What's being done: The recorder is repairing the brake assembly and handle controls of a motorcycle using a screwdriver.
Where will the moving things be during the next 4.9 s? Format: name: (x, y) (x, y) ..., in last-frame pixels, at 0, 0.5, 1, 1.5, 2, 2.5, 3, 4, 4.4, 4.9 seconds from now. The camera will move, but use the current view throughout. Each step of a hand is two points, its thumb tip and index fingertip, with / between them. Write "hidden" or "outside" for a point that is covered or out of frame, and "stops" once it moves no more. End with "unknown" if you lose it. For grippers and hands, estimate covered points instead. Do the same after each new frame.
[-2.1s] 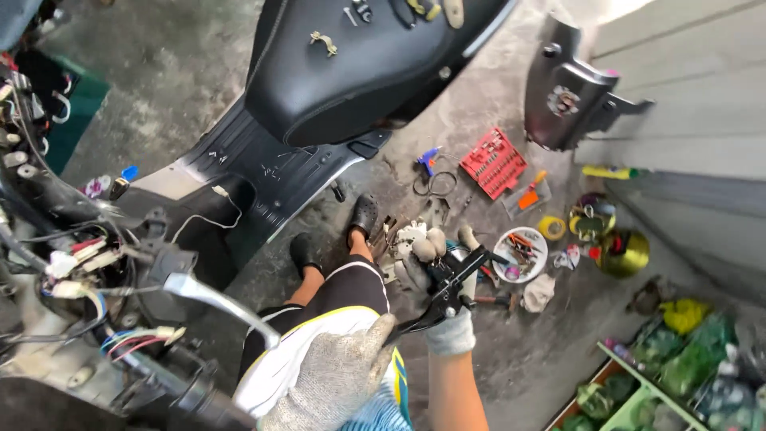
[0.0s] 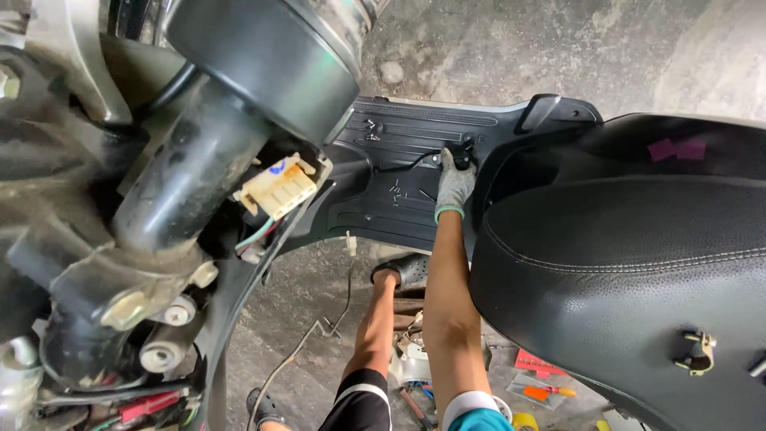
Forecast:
black brake lever assembly: (452, 158) (457, 141) (439, 140) (439, 140) (439, 140) (439, 140) (439, 140) (439, 140) (439, 140) hidden
brake switch wire with white connector: (306, 336) (306, 336) (306, 336) (356, 387) outside outside hidden hidden hidden hidden
right hand: (443, 150)/(465, 157) (455, 157)/(473, 157) (381, 288)/(378, 290) (350, 280)/(299, 278) (427, 407)/(387, 396) outside unknown

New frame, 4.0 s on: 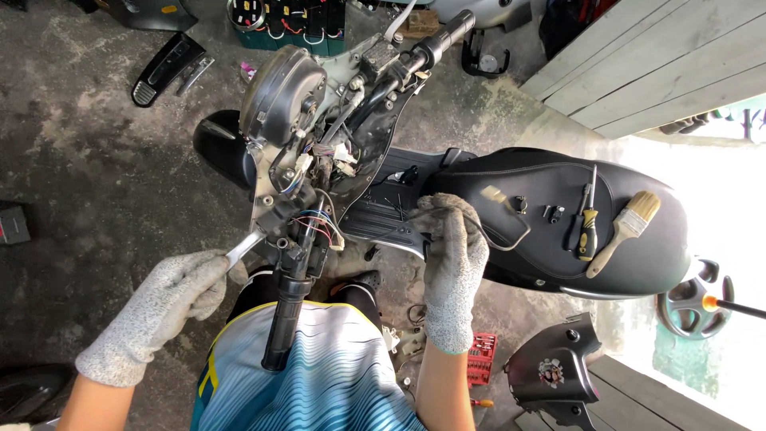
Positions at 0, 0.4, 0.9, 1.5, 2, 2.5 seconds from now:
silver brake lever with black bracket: (250, 241) (246, 248) (249, 232) (246, 240) (248, 243) (234, 247)
brake switch wire with white connector: (493, 242) (490, 250) (484, 269) (438, 276) (356, 338) (319, 353)
left hand: (221, 261)/(241, 280) (216, 268)/(227, 267) (220, 263)/(211, 251) (222, 267)/(216, 247) (223, 278)/(232, 263) (243, 237)/(248, 243)
right hand: (453, 214)/(441, 199) (455, 220)/(443, 207) (439, 214)/(436, 200) (425, 235)/(417, 227) (359, 275)/(354, 251) (324, 286)/(320, 261)

